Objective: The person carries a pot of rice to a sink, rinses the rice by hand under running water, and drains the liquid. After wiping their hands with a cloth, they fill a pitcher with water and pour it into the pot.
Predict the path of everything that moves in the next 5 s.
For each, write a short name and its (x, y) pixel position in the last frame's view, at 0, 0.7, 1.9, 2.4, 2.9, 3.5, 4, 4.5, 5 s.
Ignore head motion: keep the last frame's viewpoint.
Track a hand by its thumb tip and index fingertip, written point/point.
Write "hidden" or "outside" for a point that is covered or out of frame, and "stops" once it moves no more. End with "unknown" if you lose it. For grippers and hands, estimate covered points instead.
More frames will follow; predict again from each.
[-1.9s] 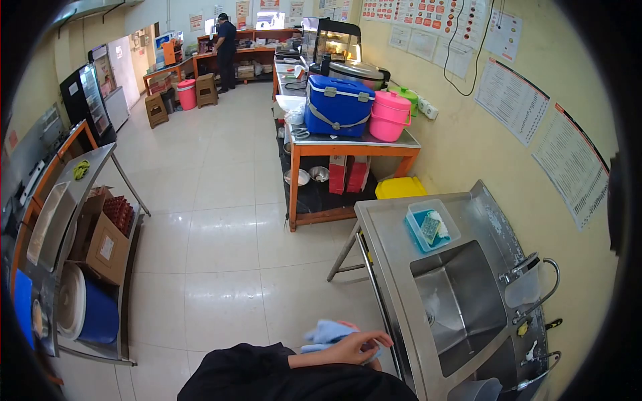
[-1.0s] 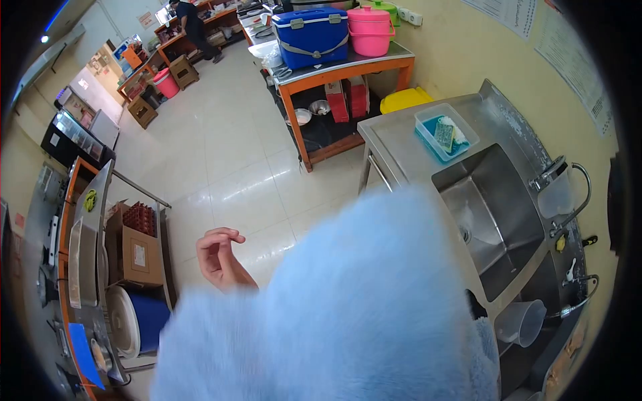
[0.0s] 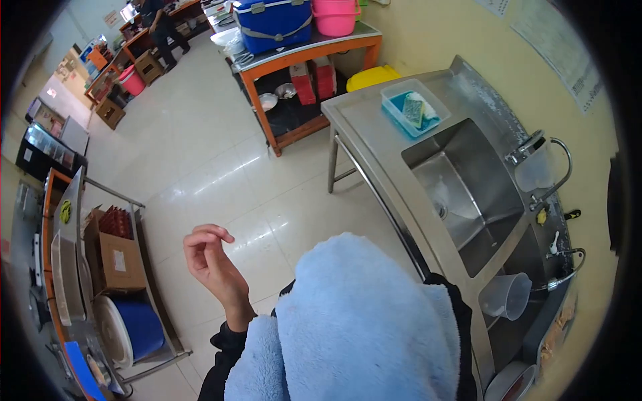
light blue cloth: (356, 326) (361, 260) hidden hidden hidden hidden hidden hidden hidden
large translucent measuring pitcher: (505, 297) (505, 297) (510, 288) (509, 290) (535, 284) (539, 291) (530, 295) (600, 287) hidden
left hand: (211, 237)/(213, 238) (356, 250)/(358, 221) (363, 303)/(355, 299) (377, 312)/(371, 309) (396, 281)/(393, 270) (434, 258)/(434, 244) (459, 259)/(461, 244) (591, 264)/(599, 229) unknown
right hand: (339, 390)/(317, 390) (374, 255)/(376, 247) (506, 306)/(495, 307) (505, 312)/(502, 312) (531, 311)/(527, 310) (538, 314)/(534, 315) (528, 319)/(529, 313) unknown

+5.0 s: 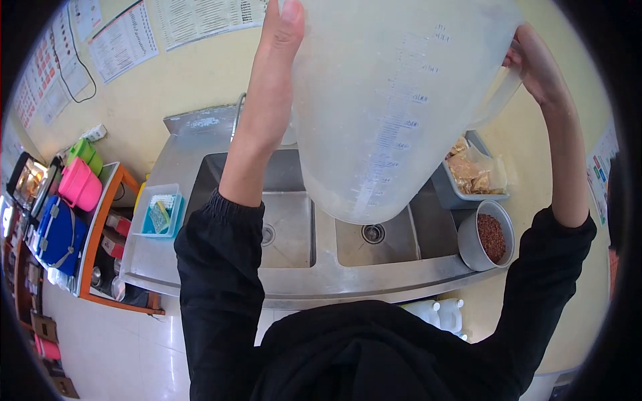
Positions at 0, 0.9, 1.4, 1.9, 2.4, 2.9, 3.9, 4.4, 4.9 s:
large translucent measuring pitcher: (393, 105) (400, 127) (392, 194) (383, 207) (388, 188) (388, 188) (389, 187) (387, 201) (434, 128)
left hand: (278, 14)/outside (321, 68)/(327, 47) (359, 174)/(354, 169) (359, 197)/(356, 190) (364, 182)/(363, 175) (364, 184)/(362, 176) (365, 183)/(365, 175) (359, 201)/(357, 191) (405, 147)/(363, 68)
right hand: (503, 23)/(498, 36) (492, 64)/(471, 56) (431, 188)/(430, 175) (413, 202)/(413, 193) (416, 187)/(416, 179) (416, 187)/(416, 180) (418, 185)/(417, 177) (418, 198)/(417, 189) (508, 142)/(501, 100)

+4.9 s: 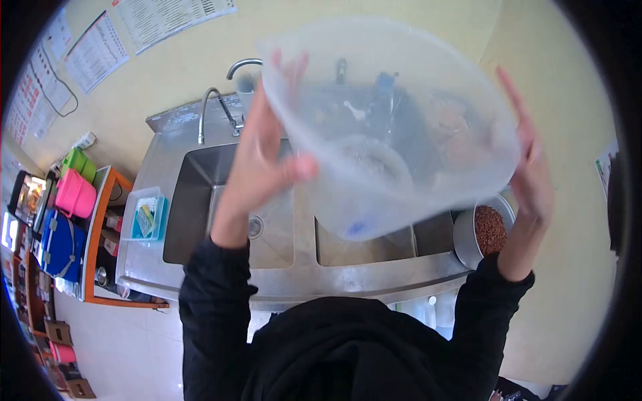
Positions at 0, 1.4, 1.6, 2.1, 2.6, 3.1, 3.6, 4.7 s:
large translucent measuring pitcher: (386, 128) (343, 72) (342, 72) (339, 68) (316, 80) (309, 148) (314, 147) (265, 78)

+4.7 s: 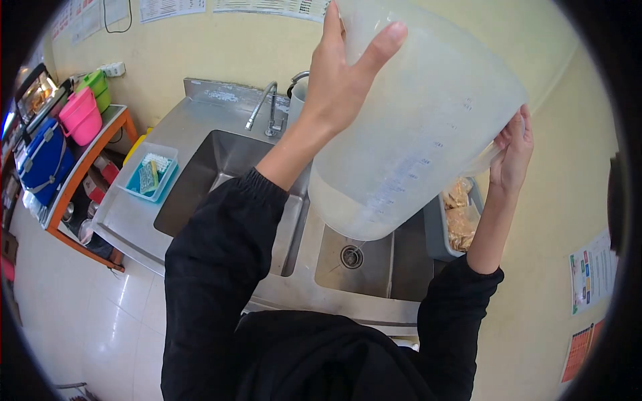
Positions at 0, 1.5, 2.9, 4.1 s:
large translucent measuring pitcher: (411, 122) (448, 137) (490, 344) (512, 323)
right hand: (516, 104)/(513, 91) (560, 119)/(553, 100) (541, 319)/(544, 314) (530, 268)/(531, 270)

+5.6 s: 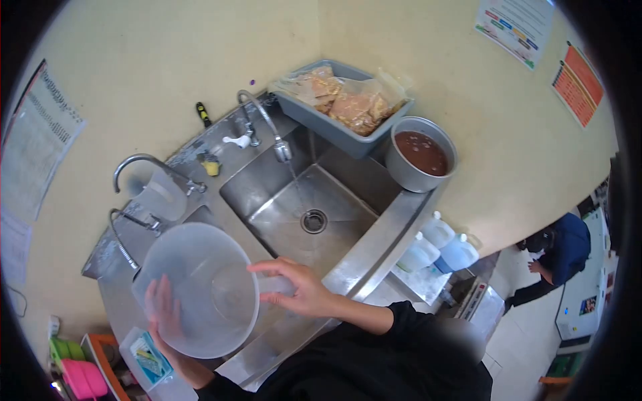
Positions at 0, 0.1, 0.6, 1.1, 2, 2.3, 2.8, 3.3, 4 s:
large translucent measuring pitcher: (201, 291) (191, 307) (122, 347) (92, 298) (98, 307) stops
metal pot of red rice: (419, 154) (419, 154) (419, 154) (419, 154) (419, 154) (419, 154) (417, 158) (412, 168) (339, 201)
left hand: (143, 318)/(152, 282) (149, 335)/(144, 302) (122, 397)/(114, 387) (85, 333)/(84, 330) (183, 268)/(176, 261) (360, 198)/(358, 192) (404, 149)/(393, 145) (393, 164)/(382, 155) (312, 214)/(298, 209)
right hand: (263, 299)/(253, 266) (247, 312)/(232, 277) (218, 319)/(208, 284) (262, 287)/(262, 255) (369, 266)/(381, 244) (460, 199)/(466, 189) (453, 141)/(450, 143) (448, 147)/(444, 146) (370, 160)/(366, 158)

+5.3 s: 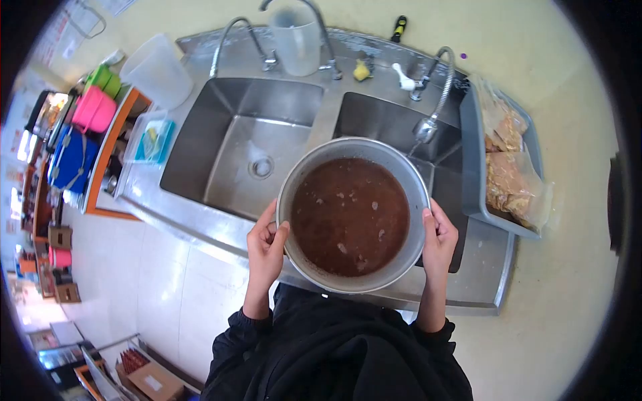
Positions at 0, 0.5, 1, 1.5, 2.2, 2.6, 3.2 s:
metal pot of red rice: (352, 216) (294, 216) (288, 217) (280, 213) (278, 203) (283, 200) (288, 199)
left hand: (287, 223)/(278, 199) (240, 235)/(231, 218) (236, 232)/(229, 220) (225, 218)/(221, 204) (222, 198)/(216, 181) (230, 191)/(224, 173) (239, 185)/(233, 167)
right hand: (427, 211)/(428, 198) (355, 195)/(354, 182) (341, 198)/(344, 187) (341, 189)/(337, 185) (337, 184)/(331, 178) (341, 183)/(335, 179) (344, 185)/(339, 180)

